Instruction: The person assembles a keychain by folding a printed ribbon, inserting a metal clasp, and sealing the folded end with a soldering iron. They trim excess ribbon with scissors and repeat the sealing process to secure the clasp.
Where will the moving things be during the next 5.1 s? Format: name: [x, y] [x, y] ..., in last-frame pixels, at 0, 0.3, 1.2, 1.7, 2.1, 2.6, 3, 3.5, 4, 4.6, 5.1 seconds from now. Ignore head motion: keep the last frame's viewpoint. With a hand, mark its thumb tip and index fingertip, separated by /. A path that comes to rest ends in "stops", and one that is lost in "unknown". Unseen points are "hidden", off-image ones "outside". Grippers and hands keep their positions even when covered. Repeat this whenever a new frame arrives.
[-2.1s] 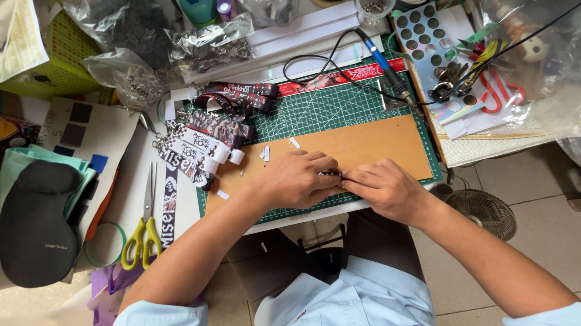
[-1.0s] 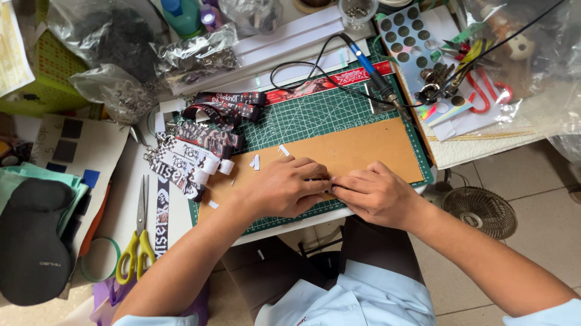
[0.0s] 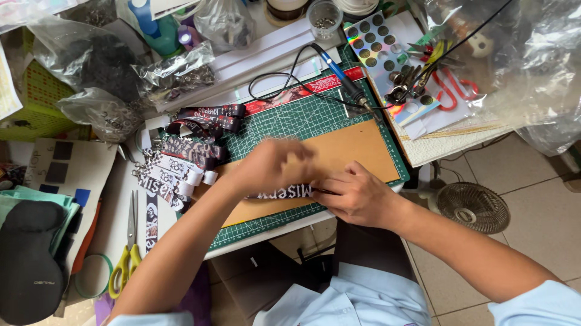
black ribbon with white Misery lettering: [283, 192] [282, 192] [300, 189] [297, 189] [309, 191] [305, 189] [311, 190] [310, 188] [308, 189] [283, 193] [290, 192]
left hand: [311, 167]/[312, 157] [325, 139]/[332, 135] [309, 203]/[310, 194] [307, 203]/[305, 196] [311, 203]/[306, 198] [310, 204]/[311, 193] [306, 206]/[307, 195] [306, 204]/[308, 194] [302, 204]/[306, 194] [308, 172]/[306, 161] [359, 73]/[331, 100]
right hand: [326, 206]/[314, 197] [327, 205]/[315, 196] [330, 202]/[316, 194] [337, 197]/[319, 195] [331, 202]/[322, 195] [329, 203]/[317, 194] [324, 199]/[318, 193] [331, 198]/[317, 193] stops

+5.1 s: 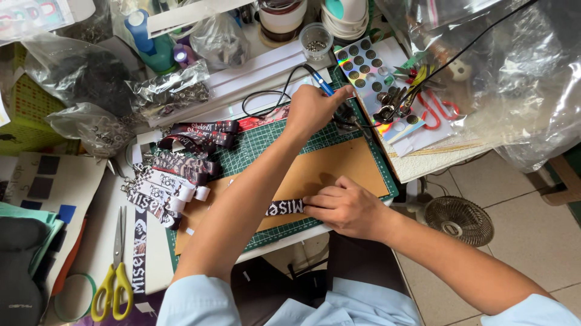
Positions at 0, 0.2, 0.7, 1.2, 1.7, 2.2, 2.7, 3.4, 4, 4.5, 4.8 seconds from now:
blue and black soldering iron: [334, 97] [332, 97] [276, 112] [348, 155] [373, 166] [375, 162] [285, 147] [245, 206] [250, 209] [252, 207] [258, 200]
black ribbon with white Misery lettering: [283, 207] [283, 207] [268, 207] [294, 210] [296, 211] [292, 210] [275, 210] [279, 211] [286, 212] [287, 211] [294, 210]
left hand: [349, 93]/[323, 118] [347, 92]/[333, 109] [280, 106]/[283, 110] [359, 156]/[348, 159] [383, 176]/[371, 170] [386, 172]/[374, 164] [276, 140]/[284, 137] [267, 203]/[263, 199] [272, 210]/[267, 204] [275, 209]/[271, 203] [289, 208]/[280, 203]
right hand: [324, 217]/[309, 211] [324, 218]/[308, 210] [323, 217]/[308, 210] [308, 236]/[307, 215] [306, 242]/[308, 215] stops

